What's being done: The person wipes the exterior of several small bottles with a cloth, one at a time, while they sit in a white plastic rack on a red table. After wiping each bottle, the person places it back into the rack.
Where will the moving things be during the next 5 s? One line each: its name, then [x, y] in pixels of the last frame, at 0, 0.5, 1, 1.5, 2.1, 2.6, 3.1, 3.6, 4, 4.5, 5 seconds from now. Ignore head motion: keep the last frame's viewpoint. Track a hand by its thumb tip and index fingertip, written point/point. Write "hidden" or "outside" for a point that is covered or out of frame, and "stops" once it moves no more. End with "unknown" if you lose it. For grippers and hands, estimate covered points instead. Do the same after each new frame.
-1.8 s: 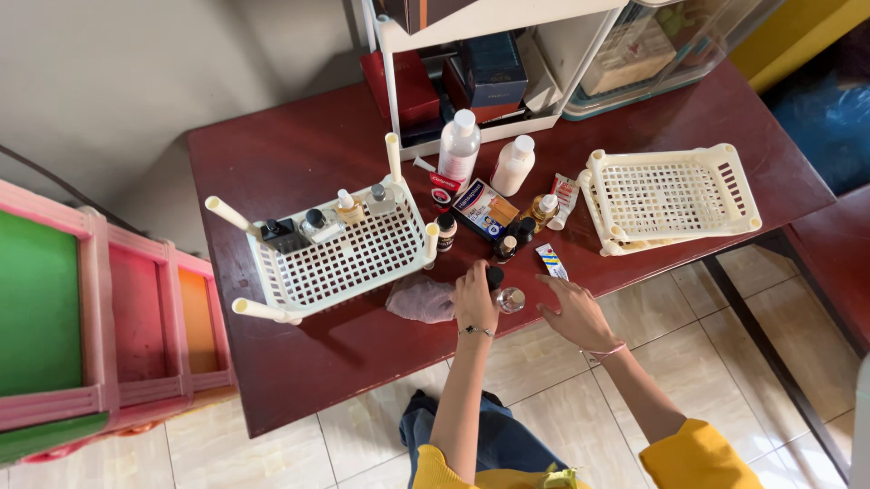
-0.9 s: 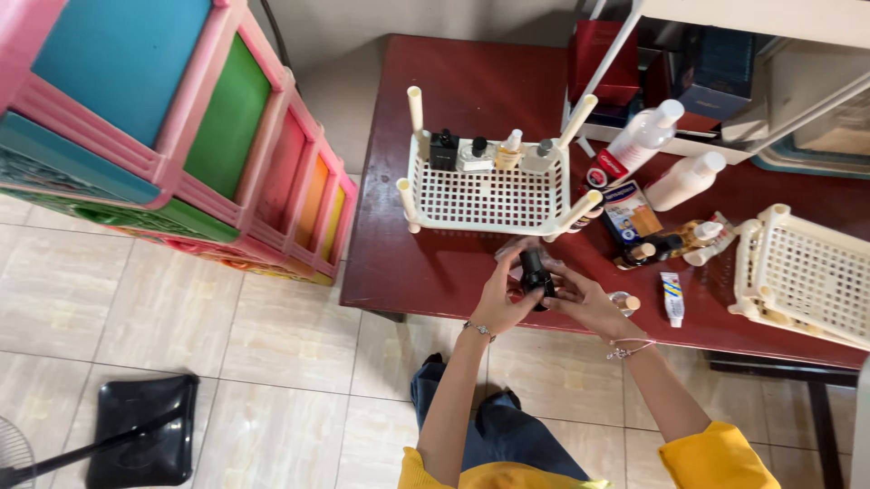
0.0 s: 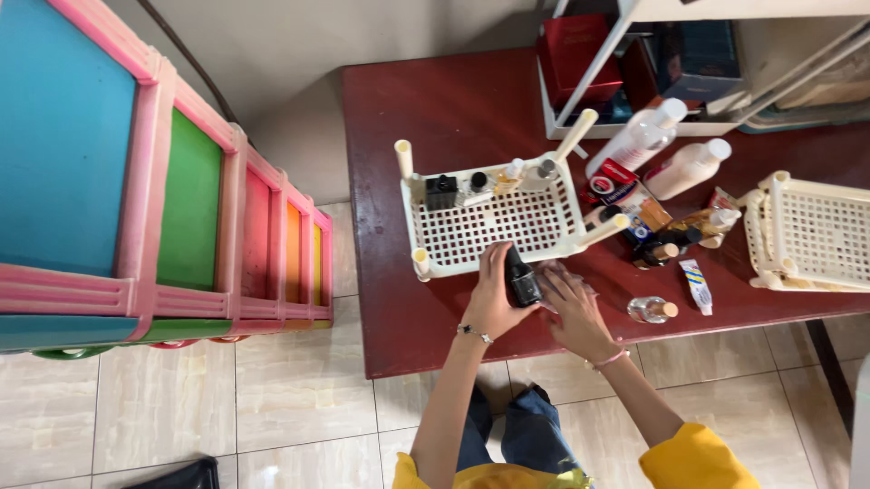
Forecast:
black perfume bottle: [521, 281] [524, 280] [523, 265] [523, 255] [526, 257] [543, 254] [527, 260] [533, 258] [541, 258] [558, 278] [530, 261]
grey-purple cloth: [559, 284] [563, 298] [533, 262] [540, 250] [540, 252] [557, 261] [534, 254] [551, 258] [570, 273] [582, 271] [550, 255]
left hand: [540, 304]/[509, 242] [535, 304]/[515, 239] [549, 294]/[511, 223] [542, 286]/[510, 219] [546, 290]/[515, 216] [556, 290]/[531, 214] [549, 284]/[520, 219] [554, 296]/[527, 220] [556, 294]/[532, 218] [568, 319]/[555, 239] [547, 295]/[523, 221]
right hand: [550, 317]/[541, 281] [562, 299]/[561, 279] [531, 260]/[530, 231] [543, 239]/[536, 228] [536, 234]/[536, 215] [568, 239]/[538, 240] [524, 260]/[530, 218] [546, 236]/[535, 235] [558, 233]/[536, 243] [572, 234]/[554, 252] [533, 263]/[527, 251]

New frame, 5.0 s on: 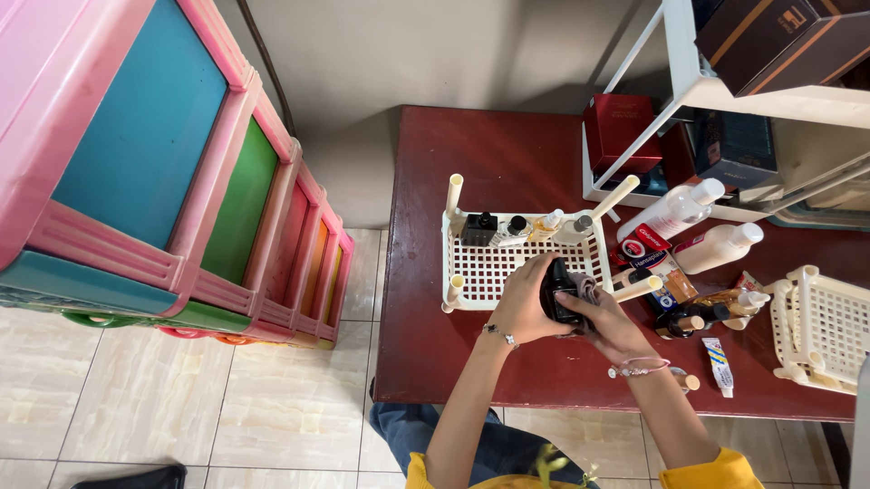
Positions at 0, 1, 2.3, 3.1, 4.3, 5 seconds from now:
black perfume bottle: [559, 293] [557, 295] [545, 272] [574, 295] [587, 301] [566, 301]
grey-purple cloth: [583, 291] [575, 295] [554, 289] [597, 299] [611, 295] [590, 278]
left hand: [572, 330]/[557, 254] [578, 332]/[562, 256] [569, 315]/[541, 240] [588, 333]/[575, 252] [598, 338]/[587, 259] [573, 336]/[562, 261]
right hand: [561, 297]/[554, 284] [576, 271]/[560, 269] [554, 291]/[565, 253] [586, 271]/[567, 273] [627, 262]/[581, 267] [570, 279]/[575, 276]

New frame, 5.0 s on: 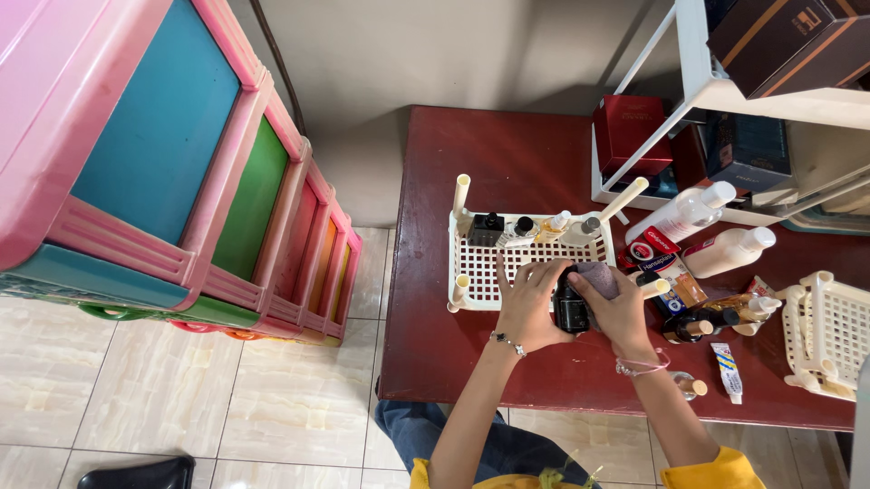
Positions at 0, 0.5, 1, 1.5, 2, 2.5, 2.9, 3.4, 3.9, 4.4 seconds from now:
black perfume bottle: [571, 303] [582, 312] [595, 316] [587, 310] [578, 311] [585, 311] [578, 312] [572, 315] [565, 307] [549, 296]
grey-purple cloth: [595, 281] [602, 311] [616, 318] [609, 310] [600, 311] [610, 317] [603, 316] [596, 316] [579, 299] [563, 311]
left hand: [577, 339]/[568, 264] [595, 344]/[585, 270] [603, 356]/[599, 277] [594, 351]/[586, 269] [590, 355]/[572, 272] [594, 351]/[582, 270] [589, 349]/[577, 270] [581, 352]/[570, 276] [578, 347]/[557, 265] [572, 338]/[546, 267]
right hand: [575, 282]/[580, 279] [594, 279]/[578, 281] [607, 277]/[585, 285] [603, 278]/[584, 283] [590, 278]/[574, 287] [602, 281]/[582, 287] [596, 283]/[578, 289] [584, 290]/[575, 288] [561, 305]/[576, 283] [563, 306]/[569, 277]

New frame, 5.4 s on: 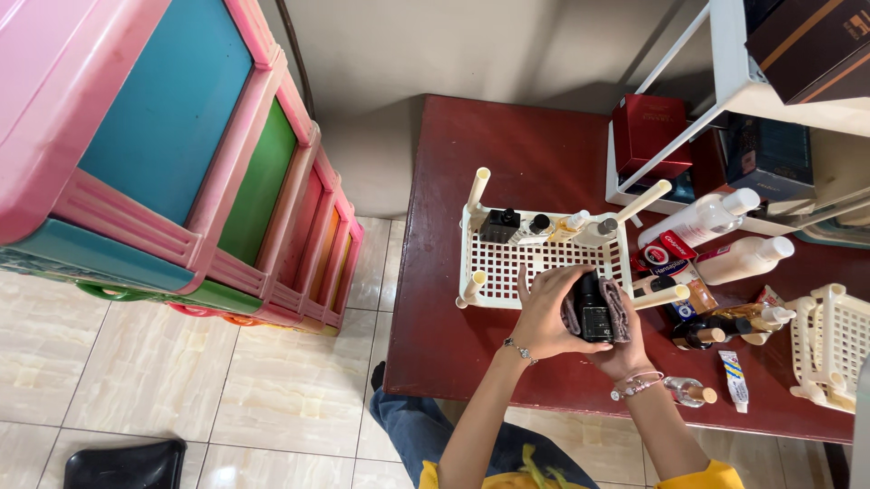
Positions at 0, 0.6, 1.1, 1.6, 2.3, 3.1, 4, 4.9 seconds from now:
black perfume bottle: [591, 310] [576, 307] [565, 291] [570, 309] [564, 295] [585, 299] [572, 291] [589, 317]
grey-purple cloth: [613, 310] [595, 309] [569, 304] [585, 306] [587, 310] [607, 331] [591, 308] [610, 321]
left hand: [607, 353]/[590, 270] [592, 351]/[574, 269] [577, 342]/[562, 272] [585, 349]/[570, 271] [578, 341]/[560, 260] [597, 343]/[576, 264] [595, 339]/[562, 265] [598, 357]/[576, 281]
right hand: [618, 287]/[588, 286] [590, 296]/[573, 292] [555, 319]/[585, 285] [586, 289]/[583, 286] [578, 332]/[580, 302] [606, 298]/[582, 289] [600, 303]/[592, 281] [627, 295]/[587, 300]

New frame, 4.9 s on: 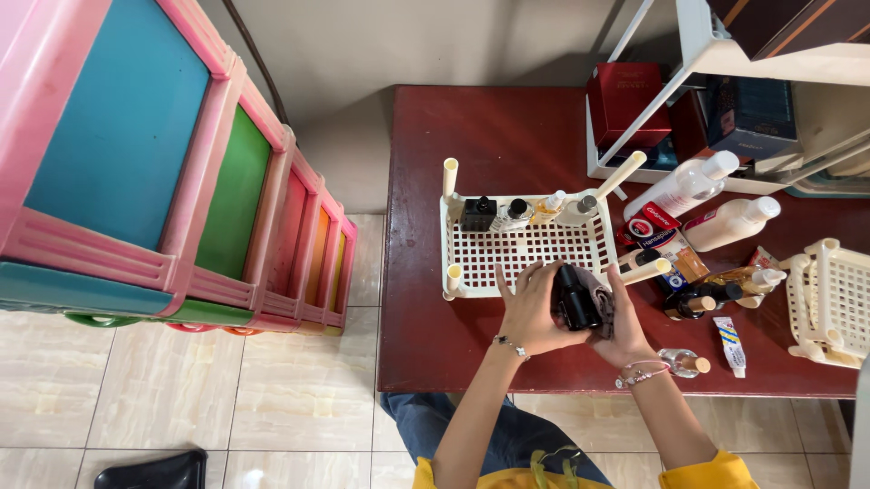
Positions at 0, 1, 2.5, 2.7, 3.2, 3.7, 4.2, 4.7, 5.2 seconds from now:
black perfume bottle: [575, 299] [575, 304] [539, 288] [541, 289] [539, 287] [557, 269] [585, 252] [562, 228] [563, 232]
grey-purple cloth: [598, 300] [581, 282] [556, 275] [555, 278] [554, 277] [572, 255] [605, 237] [579, 212] [553, 222]
left hand: [587, 339]/[559, 263] [592, 336]/[564, 267] [565, 320]/[528, 254] [567, 321]/[530, 258] [566, 319]/[527, 255] [580, 305]/[545, 232] [612, 292]/[575, 210] [591, 265]/[550, 185] [572, 255]/[534, 184]
right hand: [612, 273]/[573, 282] [577, 275]/[569, 258] [546, 288]/[546, 255] [548, 288]/[547, 256] [549, 287]/[546, 254] [560, 272]/[565, 227] [592, 254]/[598, 206] [569, 220]/[569, 184] [546, 242]/[541, 193]

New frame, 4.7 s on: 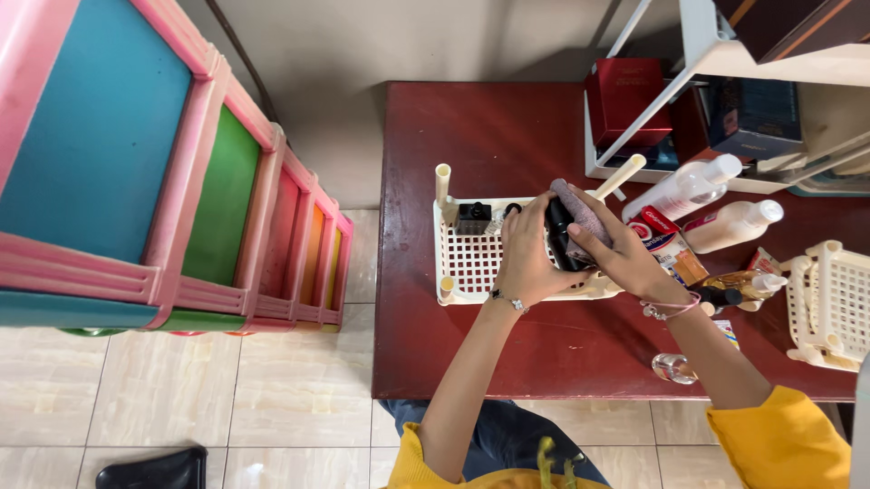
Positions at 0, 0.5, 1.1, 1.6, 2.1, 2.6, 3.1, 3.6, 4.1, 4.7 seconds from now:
black perfume bottle: [564, 236] [566, 241] [568, 247] [566, 251] [573, 263] [572, 262] [559, 259] [578, 255] [580, 261] [581, 267]
grey-purple cloth: [582, 220] [555, 233] [595, 255] [587, 250] [581, 240] [598, 271] [573, 249] [607, 277] [570, 254] [607, 268]
left hand: [594, 275]/[552, 192] [575, 264]/[535, 191] [594, 282]/[554, 205] [583, 290]/[553, 212] [595, 305]/[561, 221] [593, 304]/[564, 220] [593, 298]/[553, 217] [598, 298]/[569, 213] [590, 292]/[554, 219] [602, 312]/[573, 223]
right hand: [572, 230]/[572, 190] [548, 254]/[544, 203] [586, 221]/[561, 223] [590, 245]/[578, 218] [575, 246]/[570, 210] [589, 238]/[568, 240] [569, 254]/[569, 217] [601, 237]/[571, 240] [563, 265]/[563, 224] [599, 239]/[576, 243]

